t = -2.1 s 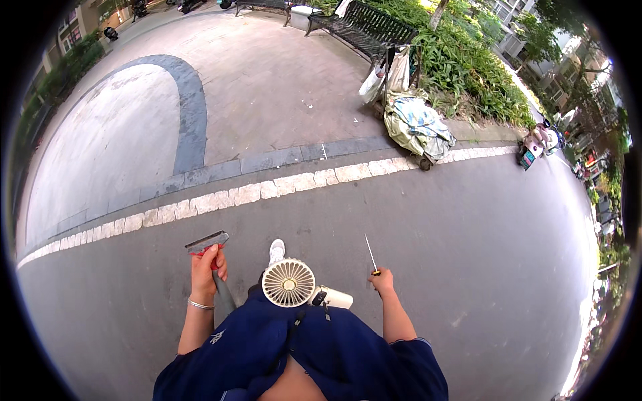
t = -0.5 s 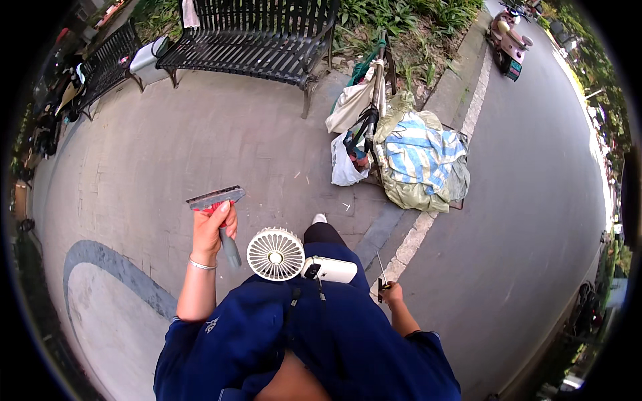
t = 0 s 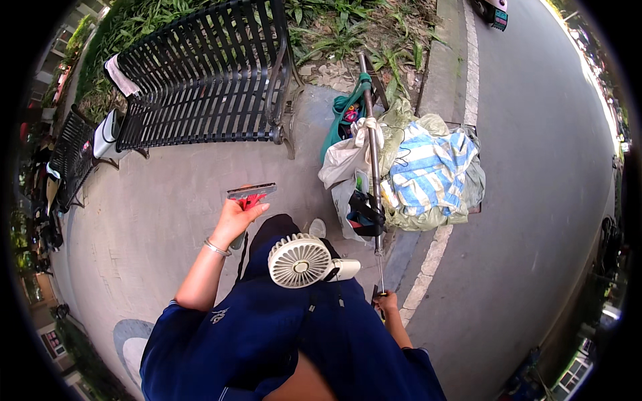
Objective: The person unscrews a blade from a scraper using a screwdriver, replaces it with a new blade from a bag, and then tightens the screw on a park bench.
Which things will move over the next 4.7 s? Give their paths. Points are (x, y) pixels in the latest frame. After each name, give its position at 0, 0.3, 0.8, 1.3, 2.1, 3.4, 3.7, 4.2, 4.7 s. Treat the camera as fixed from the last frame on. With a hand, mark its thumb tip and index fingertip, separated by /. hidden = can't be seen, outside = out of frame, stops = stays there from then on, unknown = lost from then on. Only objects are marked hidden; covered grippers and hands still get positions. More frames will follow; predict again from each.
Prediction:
red and grey scraper: (247, 206) (279, 142) (280, 93) (332, 91) (381, 112) (347, 113) (319, 101) (305, 99) (302, 103)
black and yellow screwdriver: (382, 289) (354, 315) (219, 266) (162, 186) (189, 126) (186, 112) hidden hidden hidden
spare metal scraper blade: hidden hidden (220, 255) (164, 177) (194, 129) (191, 107) hidden hidden hidden
left hand: (268, 205)/(260, 200) (289, 151)/(280, 143) (286, 104)/(288, 99) (333, 98)/(337, 99) (374, 119)/(383, 119) (343, 116)/(350, 119) (319, 108)/(319, 105) (302, 102)/(304, 103) (298, 105)/(303, 106)
right hand: (374, 300)/(377, 296) (339, 317)/(345, 316) (214, 259)/(218, 262) (166, 176)/(166, 179) (196, 129)/(194, 129) (182, 128)/(174, 132) (200, 173)/(199, 180) (343, 108)/(353, 108) (342, 134)/(351, 144)

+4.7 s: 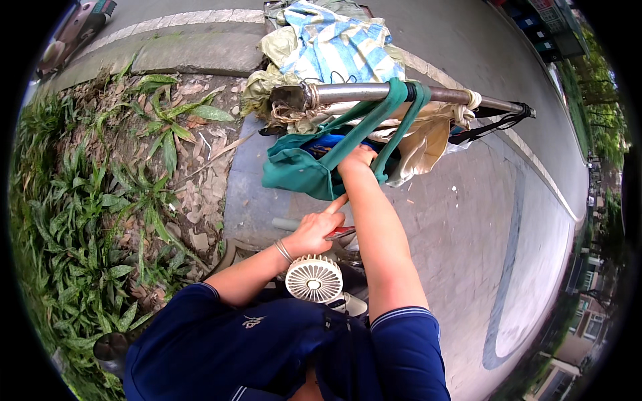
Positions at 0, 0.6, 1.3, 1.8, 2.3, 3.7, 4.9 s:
red and grey scraper: (323, 231) (325, 231) (339, 217) (431, 315) (427, 329) (415, 322) (411, 329)
red-handled screwdriver: hidden hidden (401, 280) (412, 336) (408, 345) (408, 338) (406, 346)
left hand: (326, 238)/(330, 229) (326, 234)/(333, 228) (353, 222)/(354, 218) (442, 318)/(430, 320) (437, 332)/(423, 335) (424, 326)/(416, 327) (418, 332)/(405, 334)
right hand: (340, 162)/(349, 149) (328, 161)/(335, 156) (409, 310)/(407, 293) (412, 360)/(424, 350) (410, 365)/(423, 357) (411, 360)/(425, 350) (417, 366)/(421, 351)

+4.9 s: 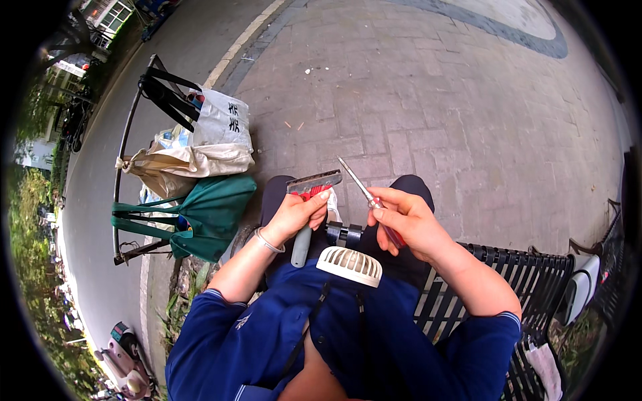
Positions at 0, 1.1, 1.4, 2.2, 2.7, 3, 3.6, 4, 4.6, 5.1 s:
red and grey scraper: (310, 204) (317, 209) (317, 198) (329, 202) (335, 205) (337, 208) (324, 204) (303, 208) (306, 213) (313, 218)
black and yellow screwdriver: hidden hidden (467, 325) (467, 325) (467, 325) (475, 317) (410, 218) (352, 221) (352, 222) (354, 230)
red-handled screwdriver: (373, 203) (363, 215) (447, 232) (478, 285) (477, 299) (472, 298) stops
left hand: (328, 192)/(318, 212) (337, 195)/(329, 216) (332, 188)/(323, 209) (342, 190)/(334, 207) (347, 192)/(341, 206) (355, 198)/(347, 211) (338, 188)/(333, 209) (313, 193)/(314, 213) (317, 198)/(319, 214) (322, 210)/(324, 218)
right hand: (375, 211)/(366, 192) (378, 240)/(370, 217) (426, 246)/(437, 231) (464, 287)/(472, 283) (467, 295)/(472, 299) (473, 316)/(478, 317) (412, 221)/(402, 199) (356, 215)/(347, 198) (357, 218)/(346, 200) (355, 237)/(349, 209)

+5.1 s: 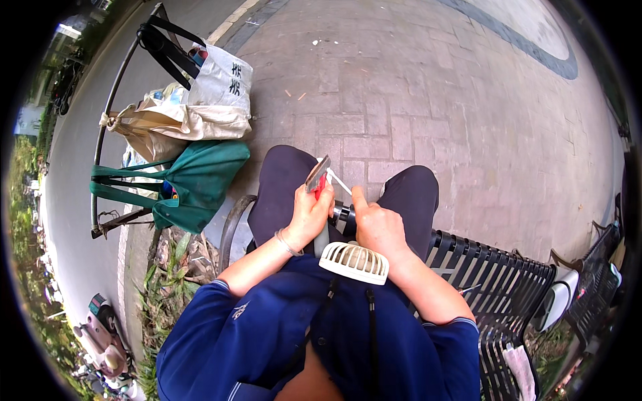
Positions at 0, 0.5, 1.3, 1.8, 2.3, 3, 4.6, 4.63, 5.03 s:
red and grey scraper: (320, 194) (320, 185) (319, 184) (320, 187) (321, 192) (322, 181) (337, 195) (337, 195) (334, 188)
black and yellow screwdriver: (369, 213) (392, 213) (385, 210) (382, 210) (374, 225) (391, 214) (404, 213) (405, 212) (410, 188)
left hand: (331, 187)/(331, 195) (332, 180)/(328, 198) (331, 183)/(328, 198) (333, 185)/(330, 199) (331, 193)/(331, 201) (334, 181)/(330, 200) (350, 198)/(345, 210) (351, 199)/(345, 210) (347, 191)/(340, 204)
right hand: (363, 220)/(359, 189) (383, 215)/(376, 189) (379, 211)/(368, 184) (377, 213)/(368, 185) (366, 227)/(358, 205) (378, 206)/(360, 181) (385, 216)/(364, 187) (385, 215)/(364, 187) (394, 187)/(388, 177)

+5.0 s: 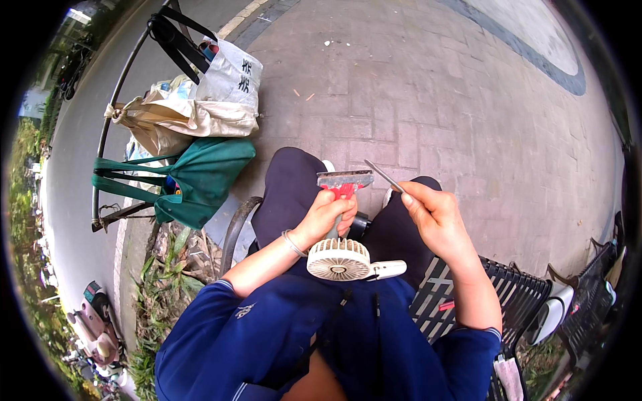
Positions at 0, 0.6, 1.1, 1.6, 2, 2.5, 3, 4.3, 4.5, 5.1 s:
red and grey scraper: (342, 195) (339, 193) (343, 196) (345, 195) (339, 191) (337, 189) (339, 191) (338, 199) (337, 202) (338, 209)
black and yellow screwdriver: (421, 206) (388, 226) (388, 242) (412, 226) (406, 219) (404, 218) (406, 248) (400, 264) (401, 267) (397, 268)
left hand: (355, 199)/(347, 212) (350, 196)/(344, 213) (352, 201)/(351, 215) (355, 200)/(352, 210) (353, 193)/(343, 208) (349, 184)/(344, 208) (354, 186)/(346, 207) (356, 195)/(365, 174) (359, 198)/(371, 174) (356, 212)/(371, 177)
right hand: (403, 200)/(398, 189) (372, 218)/(367, 204) (370, 226)/(362, 215) (392, 226)/(381, 201) (397, 209)/(397, 208) (400, 217)/(388, 193) (398, 230)/(383, 200) (399, 250)/(375, 220) (398, 252)/(374, 222) (393, 254)/(372, 226)

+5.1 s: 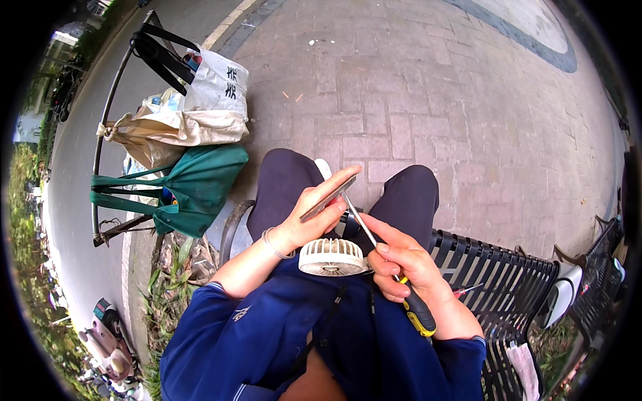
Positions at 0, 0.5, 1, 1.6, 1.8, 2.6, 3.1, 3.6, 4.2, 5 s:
black and yellow screwdriver: (389, 261) (396, 259) (398, 254) (393, 252) (392, 250) (401, 249) (399, 254) (400, 242) (398, 252) (404, 255)
left hand: (343, 206)/(357, 170) (339, 214)/(356, 174) (344, 209)/(361, 174) (340, 215)/(354, 172) (339, 212)/(351, 170) (341, 211)/(360, 171) (348, 219)/(347, 210) (343, 215)/(341, 204) (346, 211)/(343, 199) (353, 213)/(349, 204)
right hand: (383, 246)/(361, 219) (380, 242)/(362, 216) (383, 234)/(360, 214) (374, 236)/(356, 208) (372, 230)/(352, 200) (382, 226)/(359, 201) (377, 235)/(355, 204) (373, 226)/(354, 191) (378, 230)/(356, 199) (383, 235)/(363, 200)

